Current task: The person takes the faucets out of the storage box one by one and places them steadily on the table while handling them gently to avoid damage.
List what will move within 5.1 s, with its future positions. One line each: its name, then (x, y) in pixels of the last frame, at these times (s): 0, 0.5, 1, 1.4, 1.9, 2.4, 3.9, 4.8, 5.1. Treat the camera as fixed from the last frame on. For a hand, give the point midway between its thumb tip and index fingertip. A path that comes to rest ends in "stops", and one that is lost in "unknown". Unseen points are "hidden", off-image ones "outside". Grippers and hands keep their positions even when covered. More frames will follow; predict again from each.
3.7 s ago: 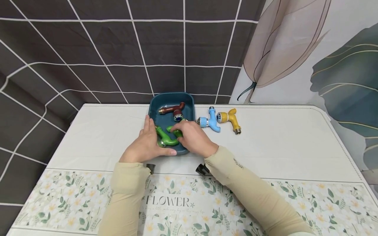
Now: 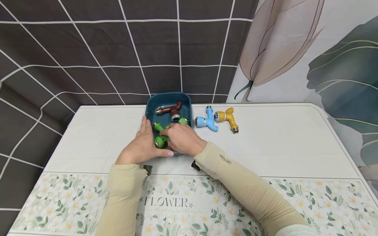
green faucet: (163, 136) (164, 134) (166, 132) (168, 131) (171, 128) (176, 126) (200, 118) (206, 127) (207, 130)
right hand: (166, 138) (169, 135) (170, 134) (171, 132) (174, 130) (179, 128) (204, 121) (211, 129) (212, 131)

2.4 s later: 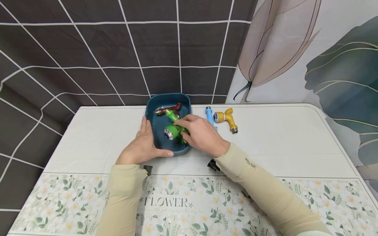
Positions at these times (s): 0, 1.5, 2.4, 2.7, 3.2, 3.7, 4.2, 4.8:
green faucet: (175, 127) (200, 119) (205, 127) (207, 130) (208, 136) (207, 142) (205, 145) (203, 146)
right hand: (179, 129) (203, 121) (210, 129) (211, 132) (212, 137) (212, 143) (210, 146) (207, 147)

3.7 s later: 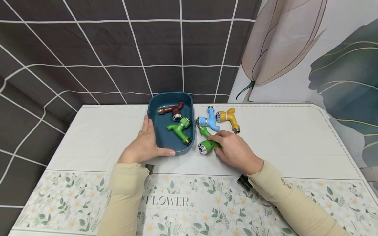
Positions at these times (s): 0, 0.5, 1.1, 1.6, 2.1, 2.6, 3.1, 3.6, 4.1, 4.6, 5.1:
green faucet: (209, 142) (206, 145) (205, 146) (205, 145) (205, 144) (201, 148) stops
right hand: (214, 142) (212, 145) (209, 147) (209, 147) (209, 145) (208, 141) (209, 133) (204, 128) (199, 124) (194, 121) (190, 119)

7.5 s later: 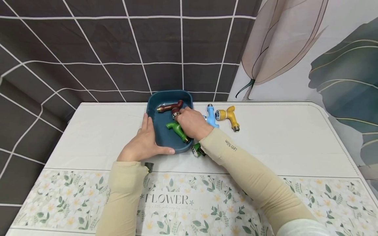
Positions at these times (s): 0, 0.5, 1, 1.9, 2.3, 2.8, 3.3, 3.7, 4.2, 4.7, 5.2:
green faucet: (178, 128) (177, 131) (176, 132) (173, 131) (172, 128) (173, 125) (176, 122) (179, 120) (188, 118) (201, 120) (208, 125)
right hand: (181, 123) (182, 125) (181, 126) (178, 127) (177, 124) (180, 121) (184, 119) (189, 118) (198, 117) (211, 120) (218, 125)

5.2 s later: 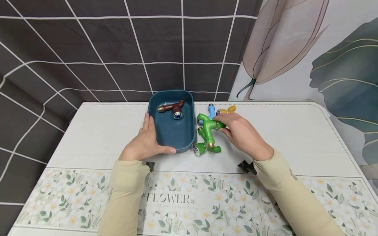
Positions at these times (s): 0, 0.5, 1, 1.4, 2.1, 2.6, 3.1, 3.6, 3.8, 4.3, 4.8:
green faucet: (209, 125) (217, 128) (222, 133) (226, 135) (227, 137) (226, 138) (226, 137) (226, 137) (226, 137) (225, 140) (225, 140)
right hand: (219, 124) (227, 129) (233, 133) (237, 136) (238, 138) (237, 140) (236, 138) (236, 138) (236, 136) (233, 128) (221, 120)

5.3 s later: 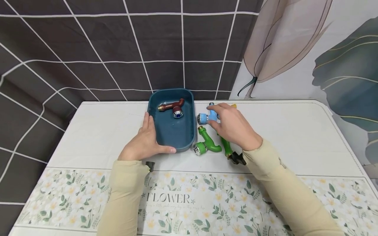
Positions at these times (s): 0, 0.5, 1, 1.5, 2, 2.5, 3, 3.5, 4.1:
right hand: (210, 115) (198, 111) (186, 109) (178, 113) (174, 116) (173, 118) (174, 121) (175, 121) (177, 124)

